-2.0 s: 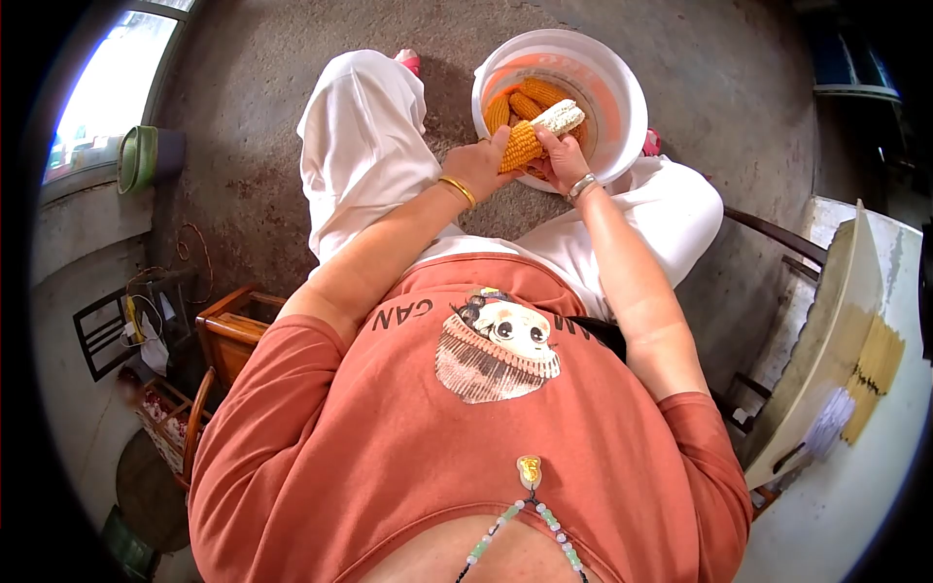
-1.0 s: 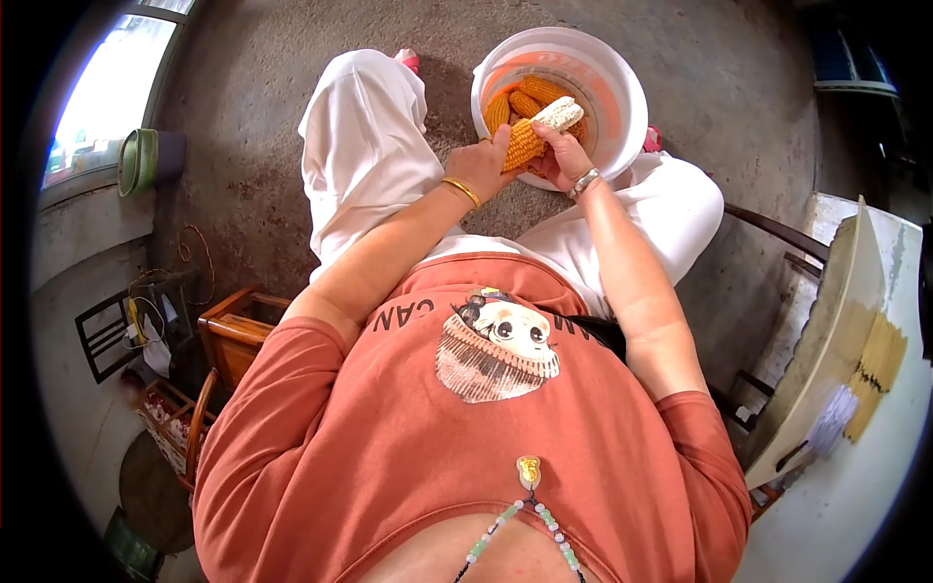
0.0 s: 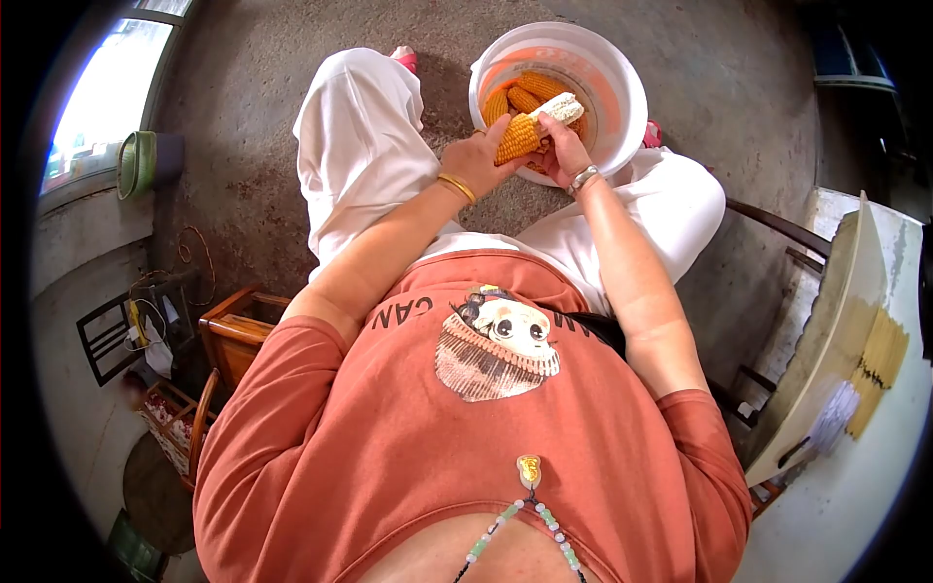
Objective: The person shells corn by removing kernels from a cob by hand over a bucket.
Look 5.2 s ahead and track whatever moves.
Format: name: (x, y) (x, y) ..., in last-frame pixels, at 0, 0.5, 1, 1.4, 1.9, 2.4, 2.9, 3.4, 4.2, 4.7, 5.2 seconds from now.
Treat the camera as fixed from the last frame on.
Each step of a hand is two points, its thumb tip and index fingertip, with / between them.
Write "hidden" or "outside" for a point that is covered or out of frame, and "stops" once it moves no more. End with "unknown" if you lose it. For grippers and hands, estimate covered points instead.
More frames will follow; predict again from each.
left hand: (524, 161)/(506, 116) (527, 162)/(496, 135) (528, 162)/(496, 137) (527, 160)/(498, 134) (525, 160)/(500, 133) (527, 163)/(496, 139) (523, 163)/(499, 136) (524, 163)/(495, 139) (524, 163)/(500, 135) stops

